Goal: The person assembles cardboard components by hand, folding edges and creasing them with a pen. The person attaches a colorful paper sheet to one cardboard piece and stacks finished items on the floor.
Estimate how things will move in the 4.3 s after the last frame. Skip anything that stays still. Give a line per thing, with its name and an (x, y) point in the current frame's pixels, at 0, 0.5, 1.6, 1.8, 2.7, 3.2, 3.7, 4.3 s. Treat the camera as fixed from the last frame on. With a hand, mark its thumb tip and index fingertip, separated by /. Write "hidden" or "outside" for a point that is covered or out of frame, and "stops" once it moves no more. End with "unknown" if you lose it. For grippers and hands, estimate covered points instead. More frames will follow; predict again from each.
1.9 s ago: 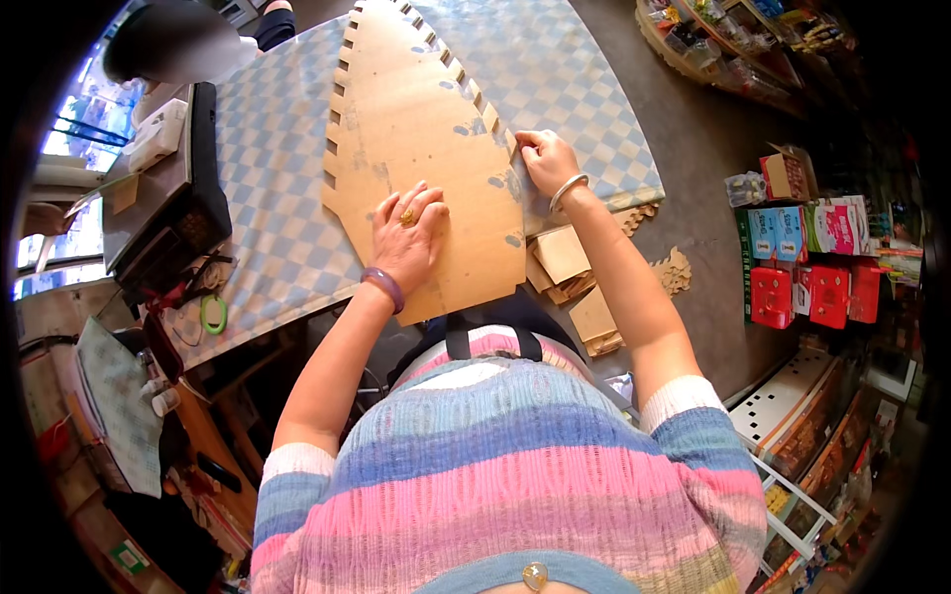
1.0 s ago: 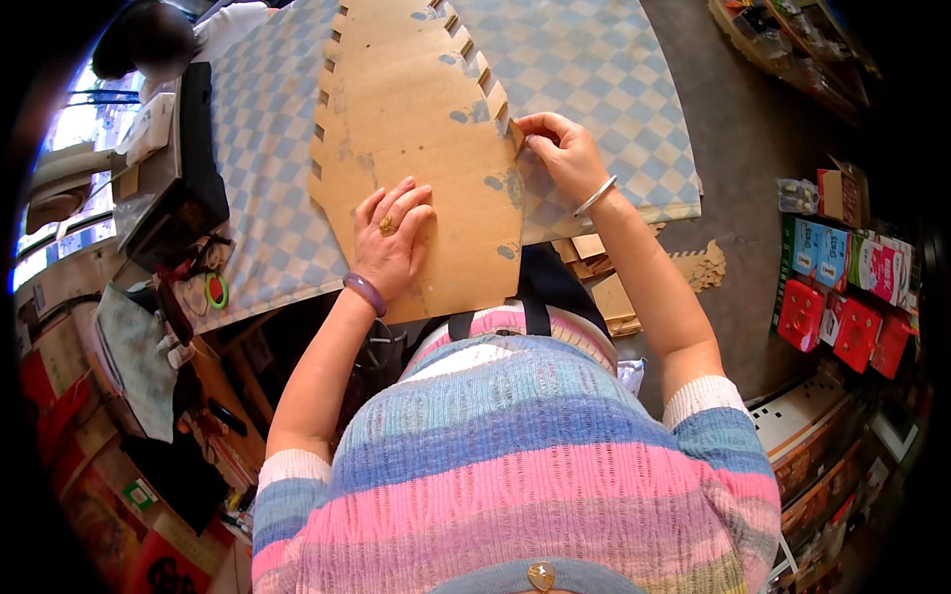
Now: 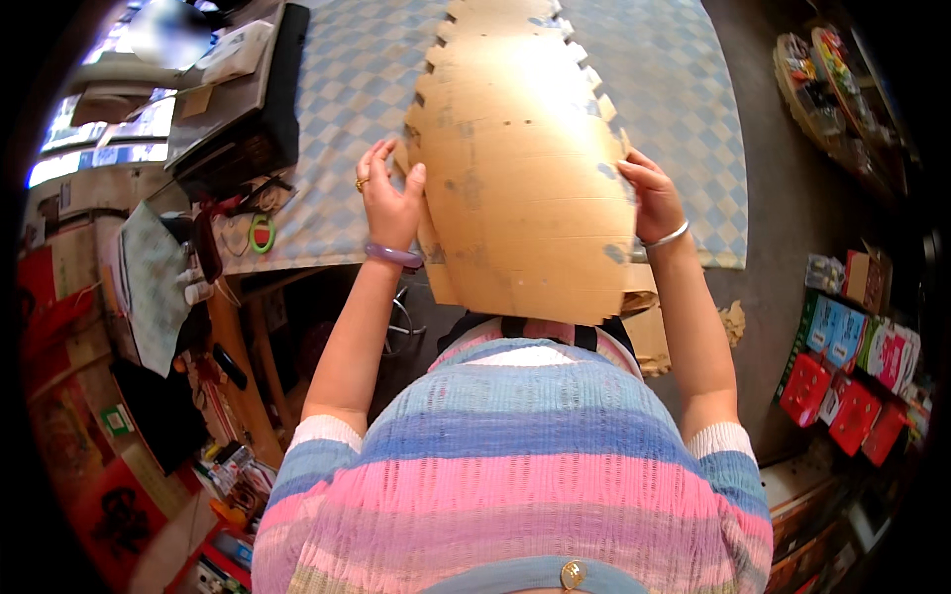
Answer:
notched cardboard sheet with blue printed side: (517, 148) (504, 130) (507, 133) (509, 139) (512, 146) (506, 155) (507, 152) (506, 103)
left hand: (417, 165)/(394, 142) (389, 146)/(404, 119) (381, 152)/(393, 117) (378, 156)/(389, 122) (422, 163)/(419, 149) (396, 165)/(387, 144) (440, 182)/(444, 165) (448, 155)/(424, 127)
right hand: (616, 162)/(597, 142) (629, 155)/(616, 126) (642, 166)/(633, 130) (639, 168)/(631, 133) (618, 183)/(610, 149) (593, 182)/(586, 170) (597, 175)/(592, 166) (579, 149)/(605, 113)

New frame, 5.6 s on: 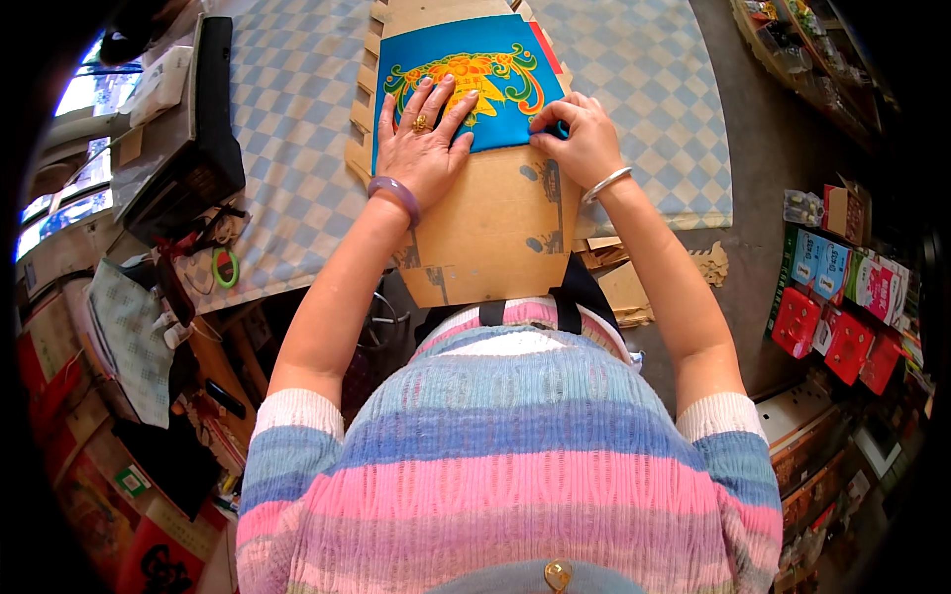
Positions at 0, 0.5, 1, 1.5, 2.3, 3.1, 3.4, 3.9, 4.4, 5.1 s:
notched cardboard sheet with blue printed side: (464, 82) (465, 80) (465, 70) (468, 61) (473, 55) (466, 60) (466, 53) (469, 57) (453, 52) (556, 84)
right hand: (537, 135)/(540, 126) (542, 141)/(558, 123) (556, 145)/(573, 131) (546, 147)/(560, 130) (492, 121)/(471, 96) (533, 115)/(516, 85) (555, 92)/(569, 59) (585, 97)/(591, 88) (577, 78)/(579, 70) (552, 208)/(546, 198)

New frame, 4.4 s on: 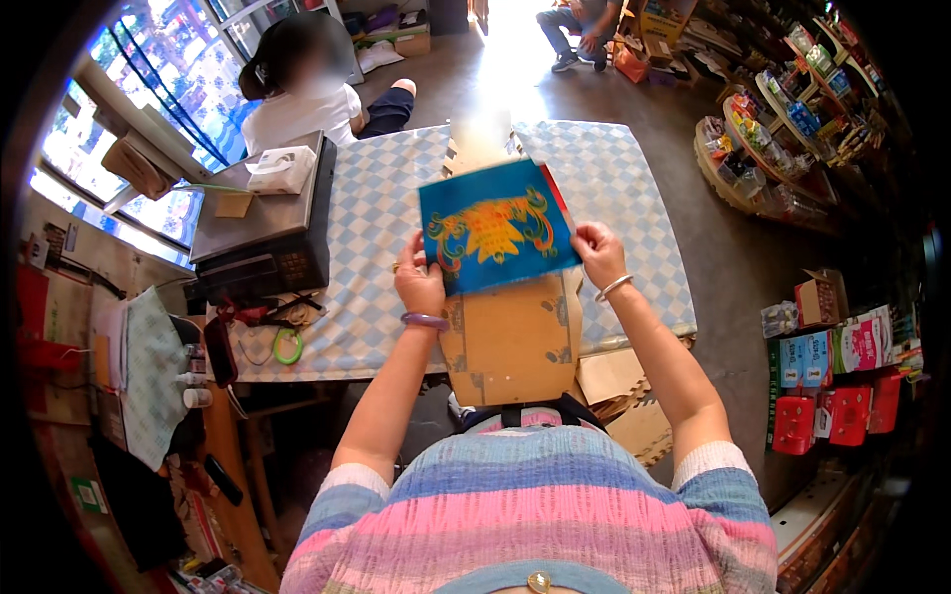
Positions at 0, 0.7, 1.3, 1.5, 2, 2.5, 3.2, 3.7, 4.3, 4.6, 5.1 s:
notched cardboard sheet with blue printed side: (495, 220) (560, 239) (554, 256) (552, 254) (553, 254) (552, 248) (548, 249) (548, 248) (548, 252) (558, 249) (558, 251)
left hand: (438, 267)/(427, 234) (426, 259)/(421, 245) (495, 330)/(502, 323) (494, 326)/(496, 322) (521, 312)/(523, 288) unknown
right hand: (572, 238)/(573, 233) (560, 323)/(556, 315) (549, 328)/(547, 323) (546, 325)/(548, 325) (542, 311)/(560, 297) (550, 318)/(562, 304) (558, 318)/(564, 306) (562, 317)/(565, 305) (563, 318)/(566, 306) (544, 334)/(542, 325) (537, 312)/(535, 320)

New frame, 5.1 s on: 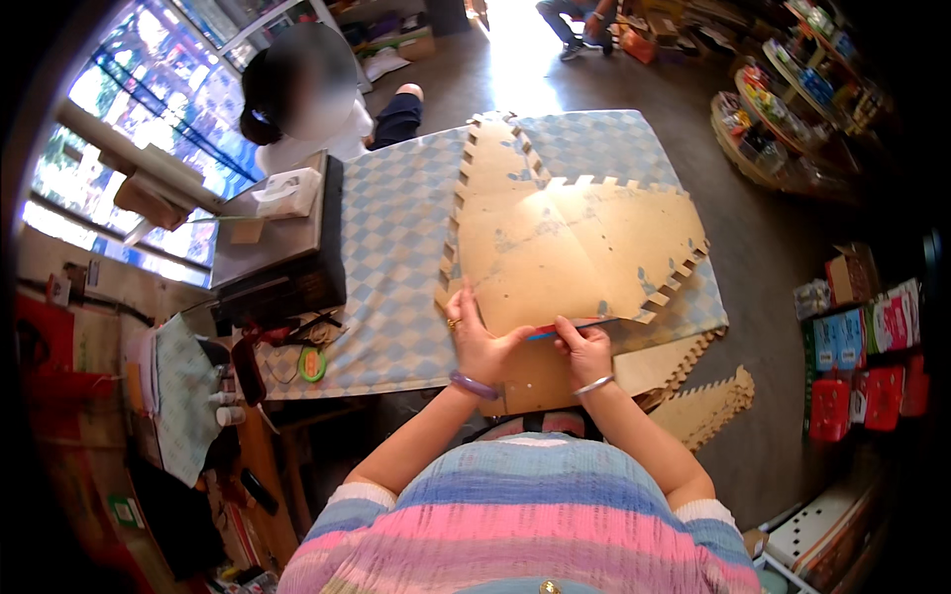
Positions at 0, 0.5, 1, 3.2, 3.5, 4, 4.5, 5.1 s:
notched cardboard sheet with blue printed side: (576, 252) (608, 232) (827, 347) hidden hidden hidden hidden hidden
left hand: (531, 327)/(478, 283) (544, 328)/(545, 303) (534, 356)/(545, 317) (547, 346)/(551, 318) (552, 350)/(556, 324) (546, 352)/(550, 327) stops
right hand: (558, 317)/(557, 326) (626, 281)/(623, 284) (854, 421)/(857, 407) (610, 268)/(606, 257) (612, 274)/(607, 260) (606, 278)/(604, 264) (598, 283)/(600, 264) (601, 264)/(595, 254)

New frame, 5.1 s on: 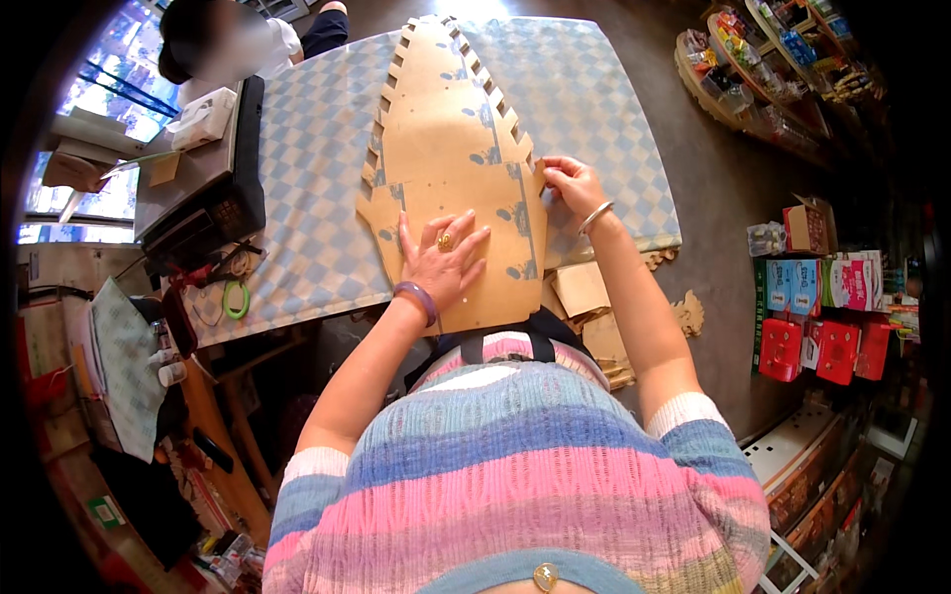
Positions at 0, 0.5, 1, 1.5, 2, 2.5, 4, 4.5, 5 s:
right hand: (544, 171)/(538, 161) (544, 173)/(539, 162) (544, 184)/(538, 163) (541, 185)/(543, 158) (539, 182)/(545, 152) (537, 179)/(549, 140) (538, 183)/(526, 175) (535, 185)/(530, 172) (534, 186)/(537, 180)

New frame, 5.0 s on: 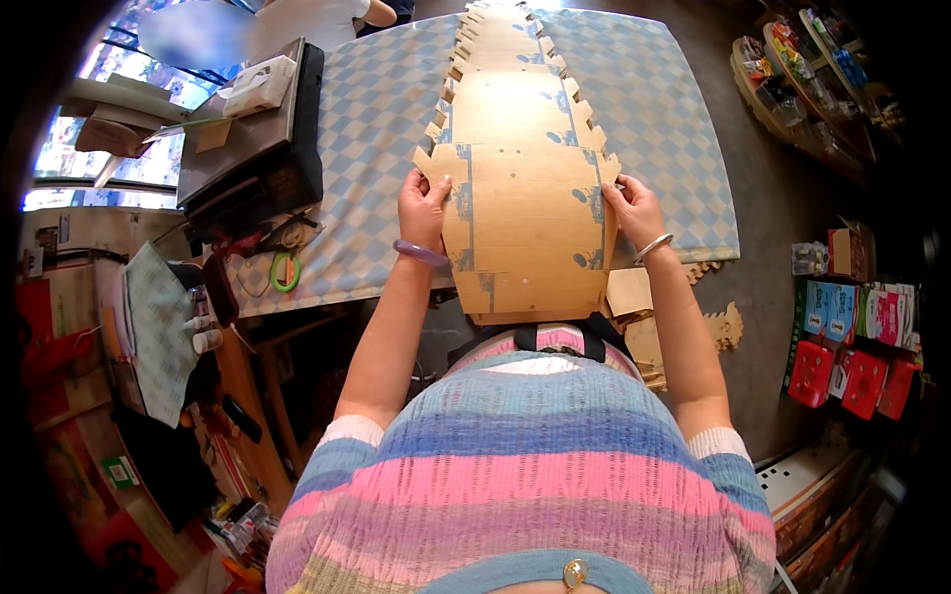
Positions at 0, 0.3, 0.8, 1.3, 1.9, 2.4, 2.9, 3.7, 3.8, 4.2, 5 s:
notched cardboard sheet with blue printed side: (520, 160) (520, 159) (517, 156) (513, 157) (521, 153) (538, 168) (526, 172) (531, 153) (538, 140) (534, 129) (529, 128)
left hand: (448, 175)/(445, 162) (429, 168)/(437, 144) (422, 170)/(426, 145) (409, 168)/(422, 145) (405, 167)/(421, 142) (449, 181)/(448, 173) (448, 188)/(443, 181) (473, 202)/(470, 176) (477, 191)/(461, 161) (482, 184)/(452, 153) (479, 182)/(449, 141)
right hand: (604, 184)/(606, 178) (600, 191)/(612, 181) (600, 189)/(618, 175) (600, 175)/(596, 173) (630, 164)/(619, 137) (640, 183)/(643, 152) (609, 204)/(598, 192) (599, 197)/(604, 188) (594, 189)/(609, 177) (591, 186)/(613, 177) (593, 164)/(613, 162)

